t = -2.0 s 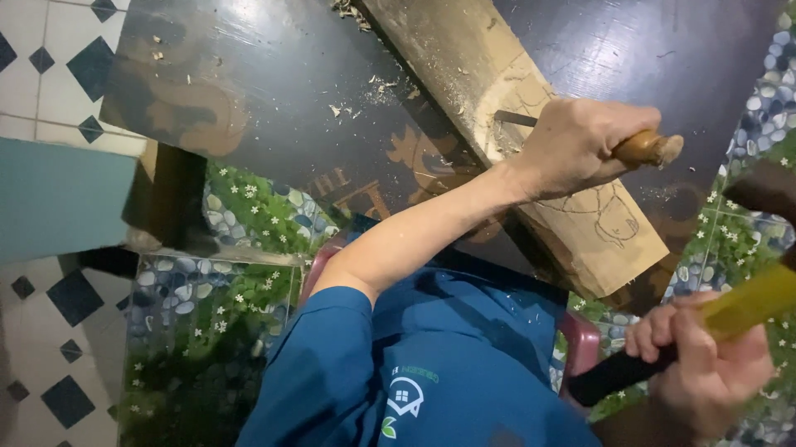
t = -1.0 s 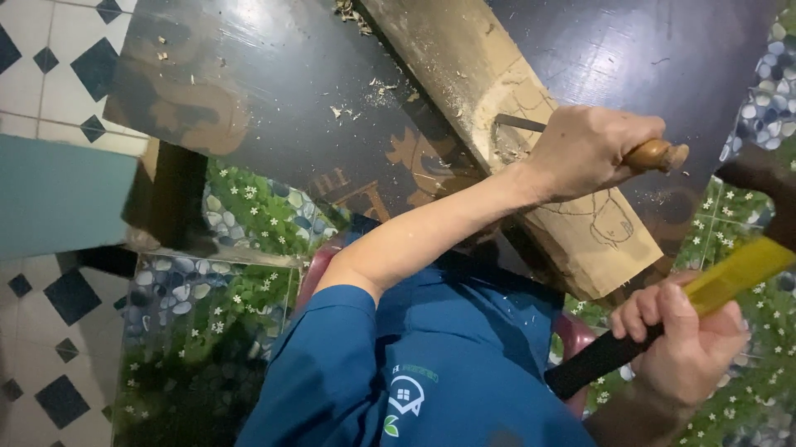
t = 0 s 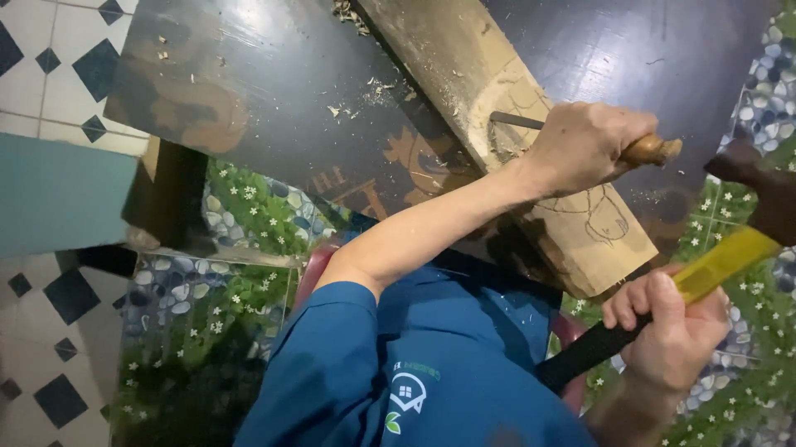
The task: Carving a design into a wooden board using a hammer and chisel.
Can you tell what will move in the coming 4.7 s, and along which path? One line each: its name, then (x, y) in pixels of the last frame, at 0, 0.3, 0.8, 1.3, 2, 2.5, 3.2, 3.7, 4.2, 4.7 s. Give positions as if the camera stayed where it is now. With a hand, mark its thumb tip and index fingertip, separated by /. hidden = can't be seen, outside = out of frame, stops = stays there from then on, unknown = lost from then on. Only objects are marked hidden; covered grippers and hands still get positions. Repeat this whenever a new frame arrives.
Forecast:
claw hammer with yellow and black handle: (703, 278) (680, 260) (693, 259) (702, 264) (693, 263) (713, 289) (700, 282) (675, 276) (686, 278) (675, 279)
left hand: (664, 160)/(632, 148) (661, 148)/(641, 151) (663, 129)/(641, 131) (655, 133)/(643, 138) (661, 151)/(631, 147) (661, 147)/(632, 155) (666, 153)/(629, 149) (647, 144)/(627, 150) (668, 164)/(622, 157) (640, 154)/(627, 163)
right hand: (658, 274)/(655, 284) (630, 262)/(632, 294) (649, 257)/(650, 267) (649, 264)/(648, 293) (648, 263)/(652, 270) (664, 278)/(655, 306) (651, 275)/(654, 285) (622, 280)/(626, 298) (638, 274)/(640, 285) (623, 280)/(626, 303)

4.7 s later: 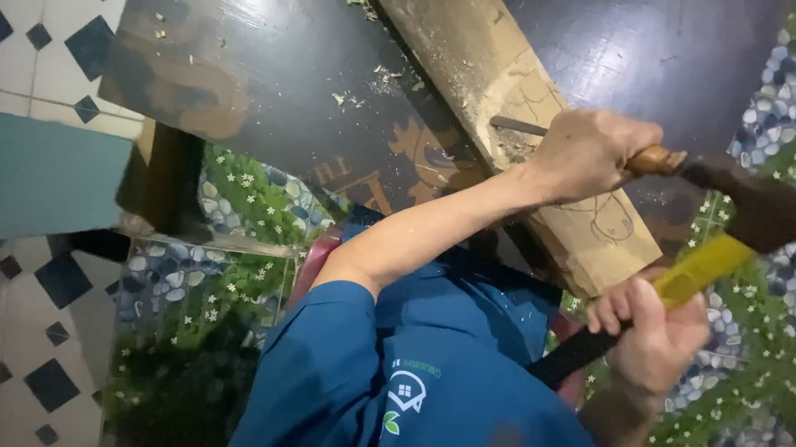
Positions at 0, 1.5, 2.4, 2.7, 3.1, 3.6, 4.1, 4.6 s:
wood-handled chisel: (588, 143) (581, 146) (569, 133) (567, 130) (567, 135) (561, 130) (560, 132) (555, 111)
claw hammer with yellow and black handle: (684, 281) (709, 286) (660, 267) (668, 270) (664, 268) (677, 267) (674, 271) (640, 258)
left hand: (652, 152)/(638, 161) (651, 181)/(621, 166) (644, 165)/(604, 159) (616, 135)/(604, 152) (617, 145)/(606, 157) (623, 146)/(600, 146) (617, 144)/(598, 148) (630, 126)/(595, 121)
right hand: (630, 281)/(633, 303) (656, 283)/(662, 293) (618, 266)/(624, 280) (626, 270)/(633, 286) (622, 268)/(630, 277) (634, 268)/(648, 271) (633, 273)/(643, 273) (608, 261)/(615, 264)

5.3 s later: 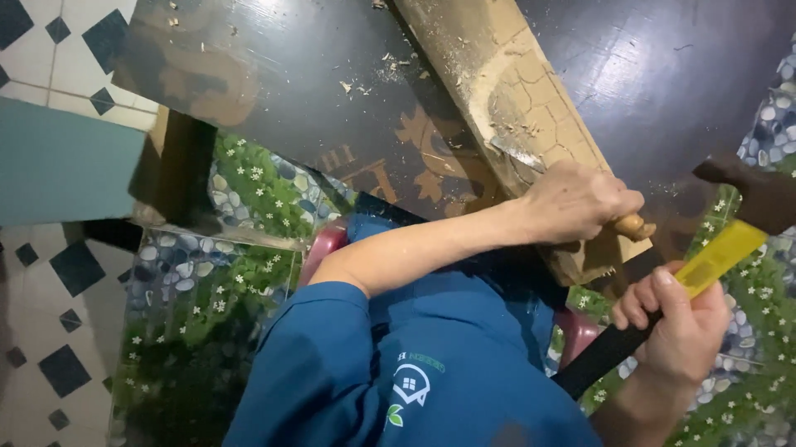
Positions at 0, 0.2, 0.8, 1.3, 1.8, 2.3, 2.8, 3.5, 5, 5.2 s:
wood-handled chisel: (572, 186) (569, 167) (560, 134) (457, 81) (359, 32) outside (590, 210) (586, 185) (585, 176) (583, 172)
claw hammer with yellow and black handle: (699, 273) (694, 277) (692, 280) (664, 297) (673, 274) (710, 231) (725, 312) (725, 334) (693, 320) (663, 310)
wooden board with sketched design: (505, 84) (505, 84) (505, 84) (508, 90) (510, 95) (508, 107) (488, 105) stops
left hand: (611, 192)/(607, 205) (627, 190)/(612, 188) (640, 172)/(600, 157) unknown
right hand: (657, 272)/(664, 277) (649, 282)/(652, 285) (646, 287)/(646, 289) (635, 295)/(631, 297) (643, 275)/(646, 265) (678, 238)/(677, 227) (684, 297)/(683, 319) (681, 317)/(679, 336) (652, 312)/(646, 327) (623, 307)/(618, 334)

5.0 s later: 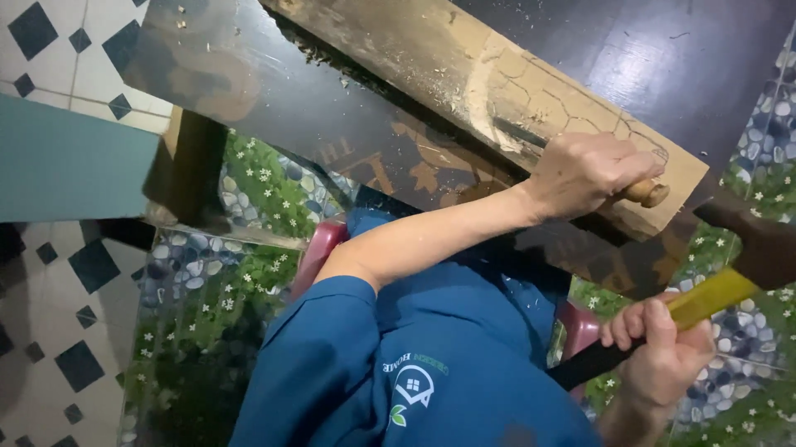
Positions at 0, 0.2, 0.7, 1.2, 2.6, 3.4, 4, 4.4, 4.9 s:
wood-handled chisel: (580, 160) (577, 156) (574, 147) (578, 155) (551, 157) (566, 166) (562, 154) (548, 139) (557, 158)
claw hammer with yellow and black handle: (694, 305) (662, 295) (698, 300) (689, 302) (650, 299) (686, 304) (661, 284) (657, 285) (686, 301)
left hand: (662, 171)/(645, 169) (666, 196)/(640, 173) (655, 161)/(631, 157) (659, 181)/(650, 169) (620, 174)/(588, 182) (640, 202)/(612, 197) (607, 164)/(597, 177) (588, 145)/(578, 167) (583, 170)/(586, 179)
right hand: (652, 299)/(645, 314) (621, 293)/(616, 320) (655, 289)/(642, 316) (641, 296)/(637, 312) (611, 296)/(611, 310) (639, 303)/(636, 322) (623, 285)/(620, 300) (621, 285)/(621, 302) (643, 300)/(642, 313)

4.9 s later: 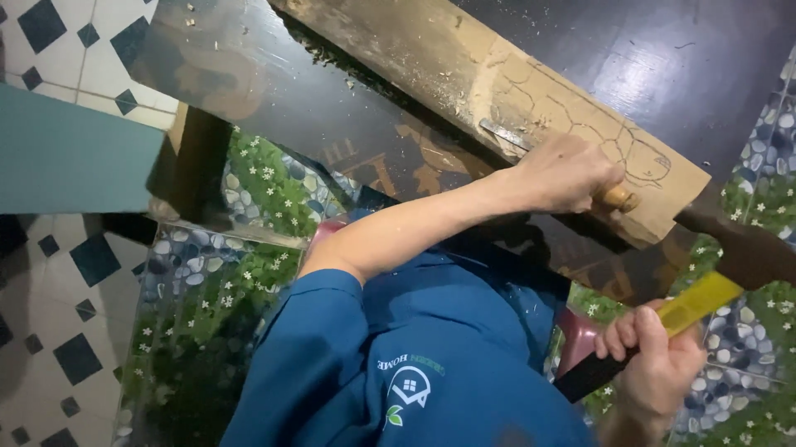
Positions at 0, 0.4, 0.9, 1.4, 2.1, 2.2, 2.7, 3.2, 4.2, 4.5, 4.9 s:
wood-handled chisel: (560, 164) (553, 157) (543, 139) (545, 156) (526, 119) (533, 125) (545, 115) (552, 107) (581, 209) (589, 199) (594, 187)
claw hammer with yellow and black handle: (685, 310) (677, 302) (632, 283) (640, 286) (612, 281) (632, 286) (644, 296) (645, 295) (716, 323) (704, 316) (721, 326)
left hand: (584, 177)/(588, 186) (601, 189)/(579, 183) (594, 185)/(577, 170) (587, 229)/(573, 187) (581, 189)/(561, 146) (604, 186)/(573, 157) (617, 174)/(587, 139) (637, 148)/(599, 128) (638, 251)/(652, 228) (638, 218)/(658, 211) (655, 202)/(635, 208)
right hand: (642, 308)/(641, 322) (634, 302)/(630, 332) (602, 287)/(602, 290) (607, 289)/(610, 294) (585, 288)/(586, 292) (604, 289)/(603, 290) (612, 299)/(611, 304) (614, 300)/(610, 304) (675, 316)/(672, 337) (663, 315)/(661, 324) (672, 317)/(671, 337)

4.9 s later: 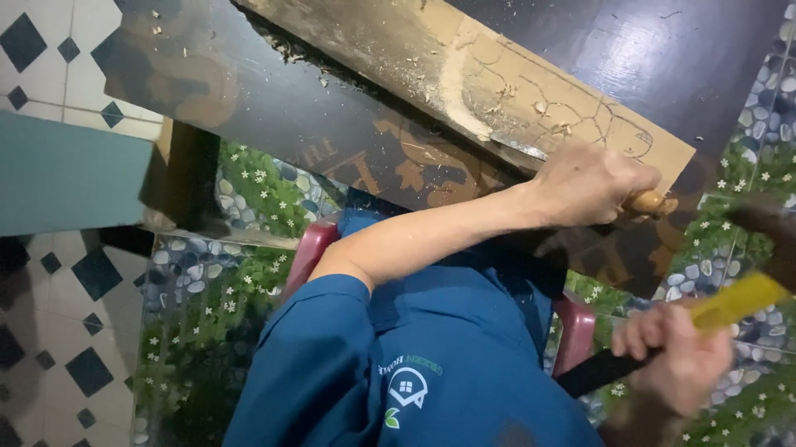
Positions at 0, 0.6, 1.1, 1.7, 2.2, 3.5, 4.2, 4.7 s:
wood-handled chisel: (582, 174) (533, 134) (576, 178) (549, 160) (553, 164) (534, 143) (528, 145) (521, 136)
claw hammer with yellow and black handle: (718, 310) (649, 282) (711, 321) (645, 288) (687, 314) (670, 302) (671, 311) (614, 281)
left hand: (645, 185)/(625, 193) (589, 145)/(581, 144) (601, 187)/(620, 197) (598, 175)/(594, 183) (579, 176)/(589, 186) (584, 226)/(566, 169) (581, 226)/(558, 168) (564, 223)/(550, 158)
right hand: (667, 303)/(667, 325) (613, 285)/(613, 291) (667, 318)/(664, 329) (609, 291)/(607, 294) (645, 313)/(641, 328) (628, 302)/(634, 315) (635, 314)/(635, 319) (584, 290)/(589, 302)

